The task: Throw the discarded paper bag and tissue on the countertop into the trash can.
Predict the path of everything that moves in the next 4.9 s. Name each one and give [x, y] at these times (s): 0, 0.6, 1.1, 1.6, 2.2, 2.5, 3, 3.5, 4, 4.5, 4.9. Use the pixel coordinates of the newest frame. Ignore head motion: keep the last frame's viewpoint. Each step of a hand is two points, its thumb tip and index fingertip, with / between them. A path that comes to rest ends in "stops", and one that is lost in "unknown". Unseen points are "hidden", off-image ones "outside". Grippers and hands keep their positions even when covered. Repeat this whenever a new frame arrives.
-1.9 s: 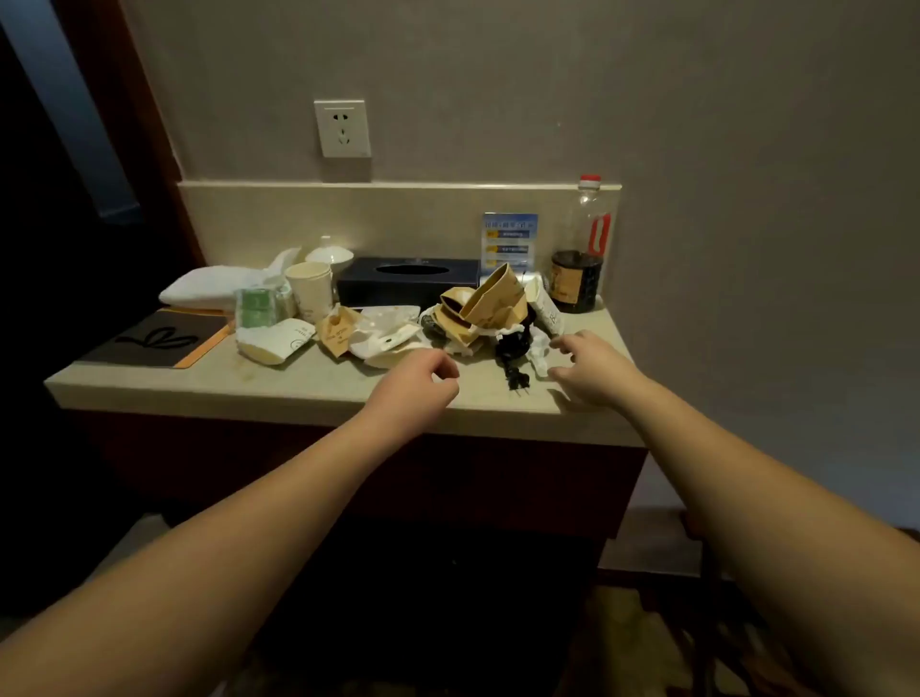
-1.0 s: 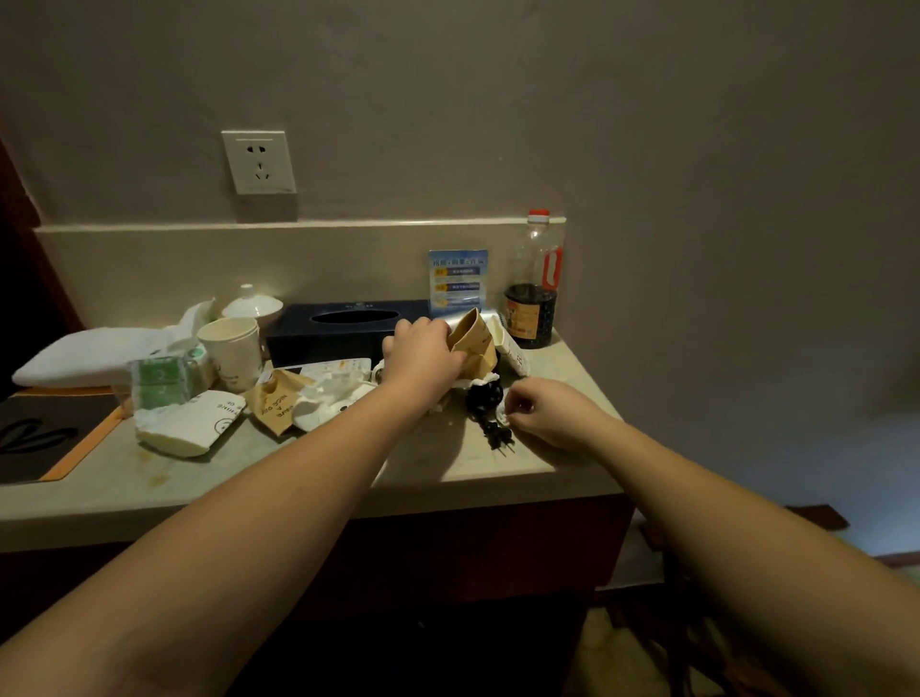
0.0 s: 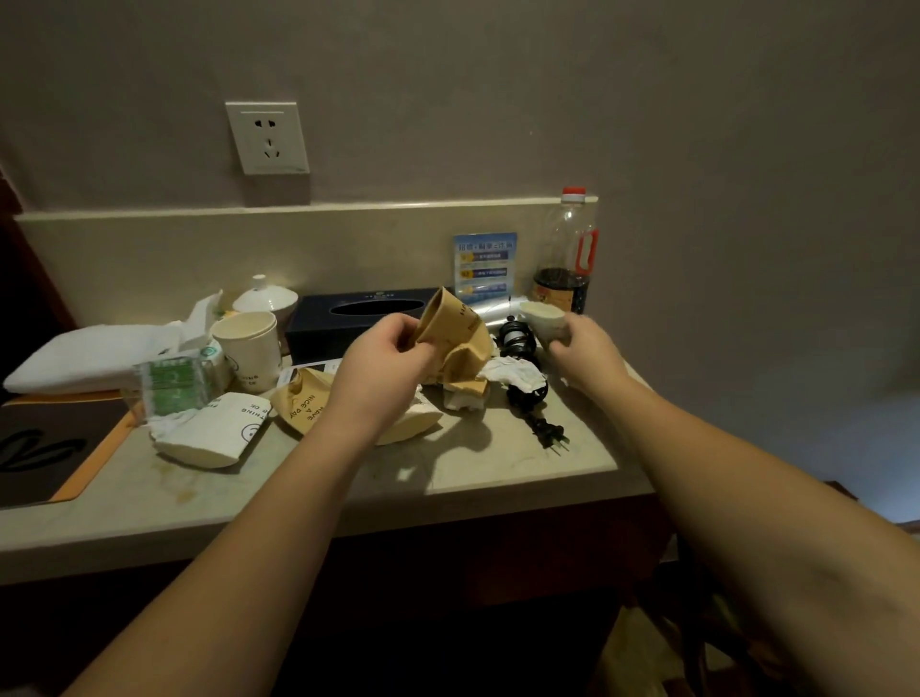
crumpled brown paper cup: [454, 335] [409, 336] [410, 337] [448, 348] [671, 497] [748, 663] outside outside outside stops
flattened white paper cup with black lettering pattern: [545, 322] [514, 385] [505, 387] [574, 341] [814, 573] outside outside outside outside stops
crumpled white tissue: [513, 372] hidden hidden [625, 366] [867, 649] outside outside outside outside stops
left hand: [439, 337]/[441, 329] [389, 334]/[392, 327] [387, 334]/[392, 328] [422, 341]/[430, 337] [687, 492]/[703, 491] [808, 650]/[805, 646] outside outside outside outside [752, 622]/[734, 611]
right hand: [553, 341]/[551, 318] [524, 369]/[515, 369] [503, 372]/[497, 365] [590, 336]/[578, 323] [872, 580]/[849, 555] outside outside outside outside outside [816, 653]/[804, 645]

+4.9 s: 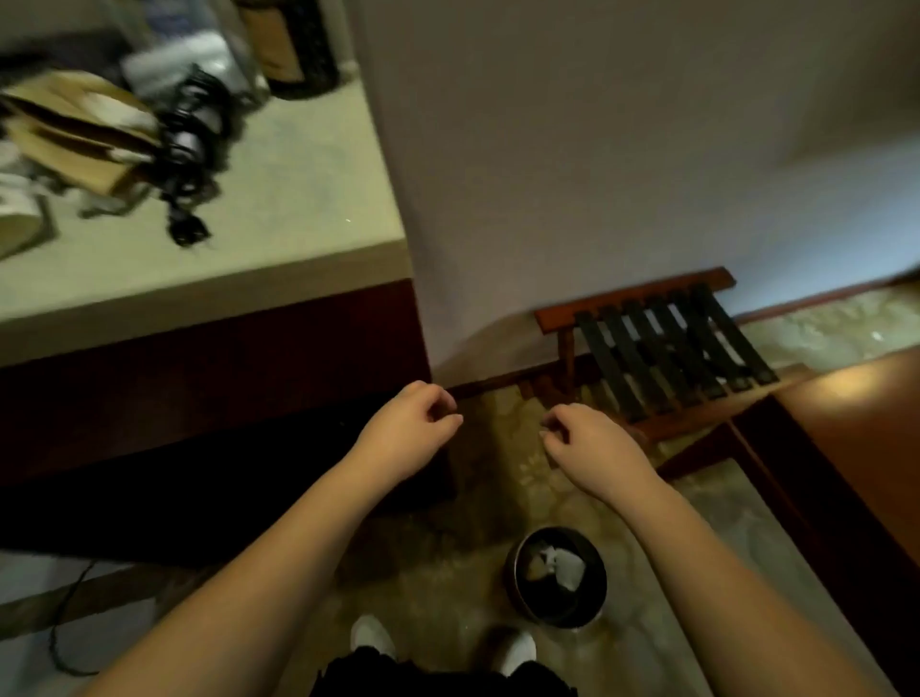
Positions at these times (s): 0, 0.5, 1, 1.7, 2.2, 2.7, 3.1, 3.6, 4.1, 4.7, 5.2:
flattened brown paper cup with white tissue: [79, 106] [79, 106] [79, 106] [79, 106] [79, 106] [79, 106] [79, 106] [82, 104] [38, 101] [86, 112] outside
left hand: [464, 408]/[459, 400] [172, 368]/[179, 365] outside outside outside outside outside outside outside outside outside
right hand: [536, 426]/[537, 419] [307, 362]/[301, 352] outside outside outside outside outside/[23, 19] [69, 133]/[91, 123] [28, 102]/[30, 90] [93, 147]/[79, 124] [53, 68]/[44, 27]

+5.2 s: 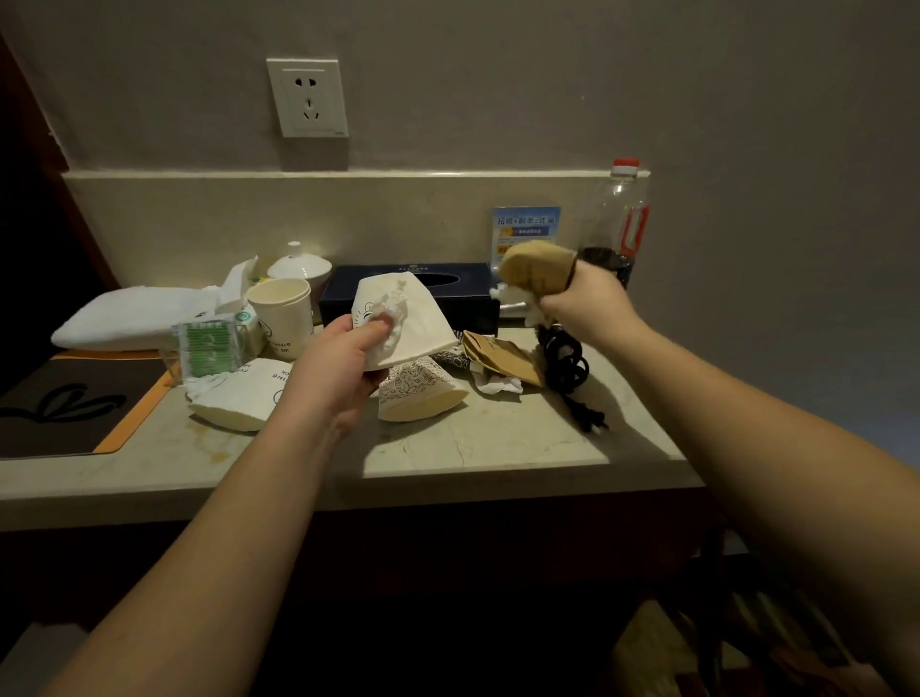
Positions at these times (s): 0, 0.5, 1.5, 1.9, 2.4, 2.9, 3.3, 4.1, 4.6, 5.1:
flattened plain white paper cup: [407, 319] [556, 374] outside outside outside outside outside hidden hidden hidden
small crumpled white tissue: [388, 310] [546, 360] outside outside outside hidden hidden hidden hidden hidden
flattened brown paper cup with white tissue: [536, 267] [749, 353] outside outside outside outside outside hidden hidden hidden
flattened brown 'Have a nice day' paper cup: [505, 358] [505, 358] [505, 358] [505, 358] [505, 358] [505, 358] [505, 358] [505, 358] [505, 358] [481, 350]
left hand: [390, 325]/[394, 317] [540, 378]/[552, 360] outside outside outside outside outside [710, 547]/[707, 544] [410, 385]/[402, 389] [440, 377]/[416, 348]
right hand: [536, 307]/[537, 285] [710, 384]/[713, 366] outside outside outside outside outside [761, 545]/[733, 533] [522, 382]/[509, 346] [478, 369]/[478, 341]

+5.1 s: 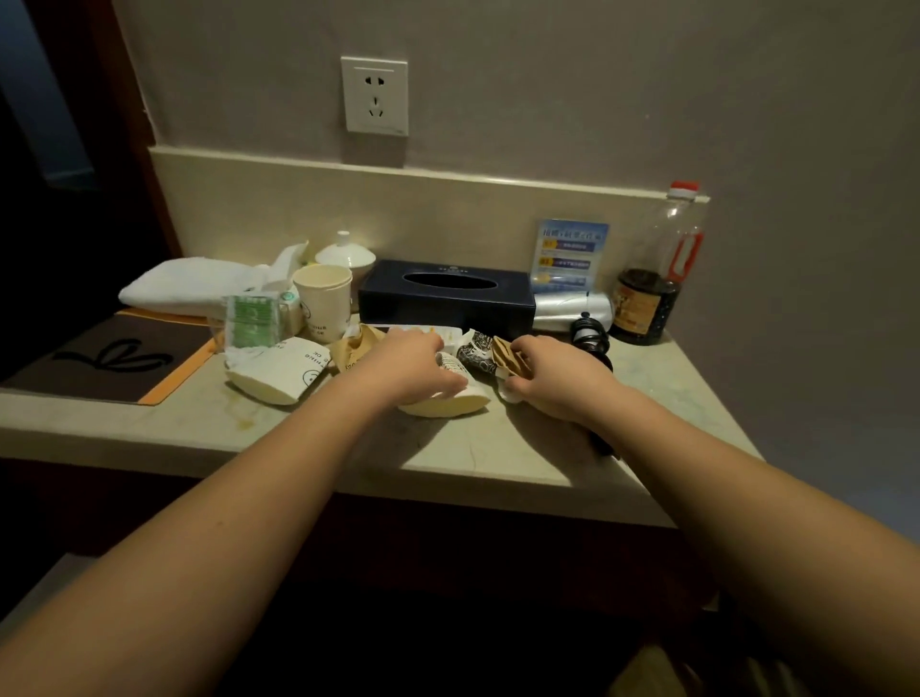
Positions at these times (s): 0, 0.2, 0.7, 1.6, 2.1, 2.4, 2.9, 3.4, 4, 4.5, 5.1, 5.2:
flattened brown 'Have a nice day' paper cup: [509, 358] [512, 356] [549, 314] [440, 353] [389, 353] [400, 358] [401, 352] [402, 346] [414, 346] [430, 343] [670, 411] [750, 466]
flattened white paper cup with black lettering pattern: [450, 394] [450, 395] [454, 392] [444, 408] [394, 405] [403, 412] [402, 406] [402, 400] [412, 398] [428, 393] [697, 491] [789, 555]
flattened black patterned paper cup with tissue: [479, 355] [479, 355] [479, 355] [479, 355] [479, 355] [479, 355] [497, 360] [504, 389] [500, 385] [503, 374] [854, 434] outside
left hand: [463, 378]/[445, 347] [467, 387]/[439, 359] [468, 380]/[452, 340] [413, 319]/[427, 325] [375, 340]/[365, 324] [385, 344]/[377, 329] [387, 338]/[382, 324] [385, 332]/[382, 318] [399, 332]/[395, 319] [418, 329]/[411, 315] [667, 393]/[655, 367] [757, 451]/[742, 419]
right hand: [502, 376]/[506, 348] [508, 377]/[507, 350] [554, 310]/[551, 305] [440, 327]/[448, 315] [508, 387]/[508, 328] [511, 409]/[504, 339] [527, 378]/[508, 358] [550, 373]/[518, 378] [506, 390]/[501, 394] [516, 383]/[504, 371] [880, 458]/[873, 428] outside

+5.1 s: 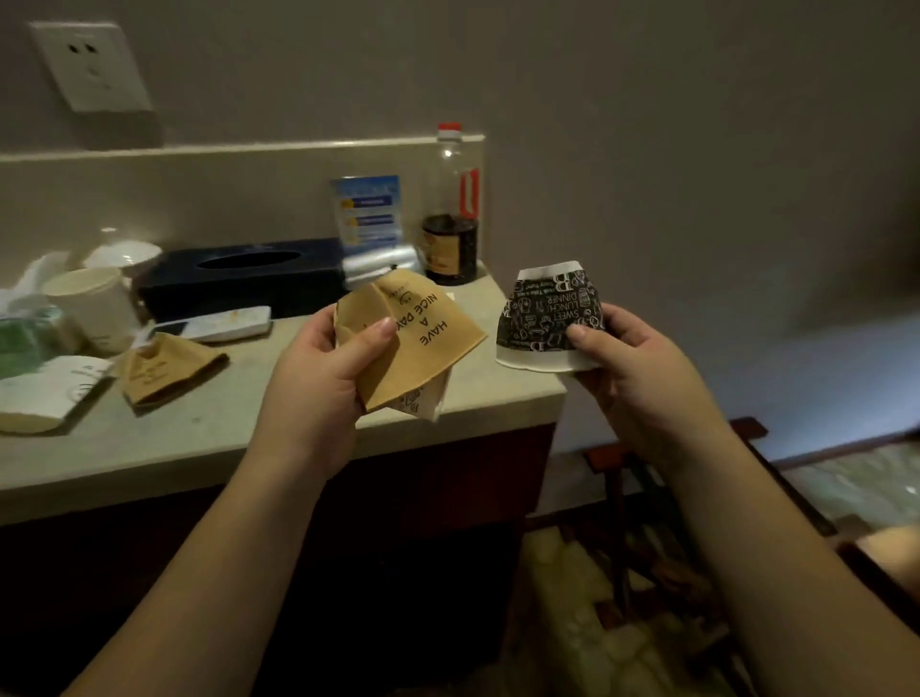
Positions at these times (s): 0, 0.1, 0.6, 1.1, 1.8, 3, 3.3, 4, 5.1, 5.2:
flattened brown 'Have a nice day' paper cup: [410, 336] [486, 367] [679, 580] outside outside hidden hidden hidden hidden hidden
flattened white paper cup with black lettering pattern: [423, 398] [497, 429] [684, 633] outside outside hidden hidden hidden hidden hidden
flattened black patterned paper cup with tissue: [549, 319] [619, 356] [804, 630] outside outside hidden hidden hidden hidden hidden
flattened white paper cup with smiley face: [50, 394] [50, 394] [50, 394] [50, 394] [50, 394] [50, 394] [50, 394] [50, 394] [109, 386] [103, 384]
crushed brown 'Have a nice day' paper cup: [168, 368] [168, 368] [168, 368] [168, 368] [168, 368] [168, 368] [168, 368] [168, 368] [159, 369] [145, 347]
left hand: [386, 320]/[381, 299] [468, 351]/[461, 328] [677, 562]/[653, 541] outside/[634, 695] outside [593, 642]/[576, 626] [500, 599]/[485, 574] outside/[7, 447] [60, 385]/[31, 375] [45, 376]/[25, 374]
right hand: [567, 333]/[558, 311] [634, 373]/[626, 349] [802, 643]/[797, 623] outside outside [686, 673]/[679, 665] [594, 601]/[583, 582] [255, 434]/[252, 435] [146, 358]/[176, 327] [136, 339]/[165, 315]

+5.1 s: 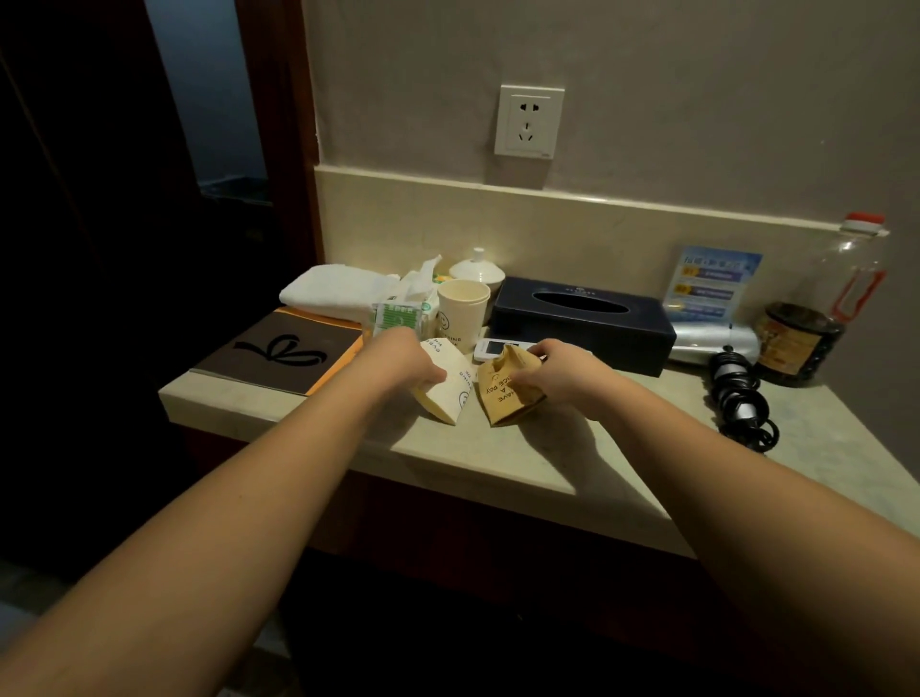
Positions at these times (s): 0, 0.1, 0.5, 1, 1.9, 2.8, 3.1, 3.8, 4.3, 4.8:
flattened white paper cup with smiley face: [446, 379] [446, 378] [401, 329] [311, 329] [220, 371] [743, 495] outside outside outside outside
crushed brown 'Have a nice day' paper cup: [509, 385] [512, 365] [456, 321] [361, 336] [283, 375] [830, 555] outside outside outside outside
left hand: [440, 374]/[414, 356] [437, 365]/[415, 356] [405, 341]/[414, 335] [354, 352]/[351, 345] [270, 395]/[264, 391] [794, 559]/[791, 537] outside outside outside outside
right hand: [507, 373]/[522, 349] [512, 357]/[524, 338] [468, 315]/[476, 303] [368, 325]/[380, 308] [385, 371]/[397, 367] outside outside outside outside outside

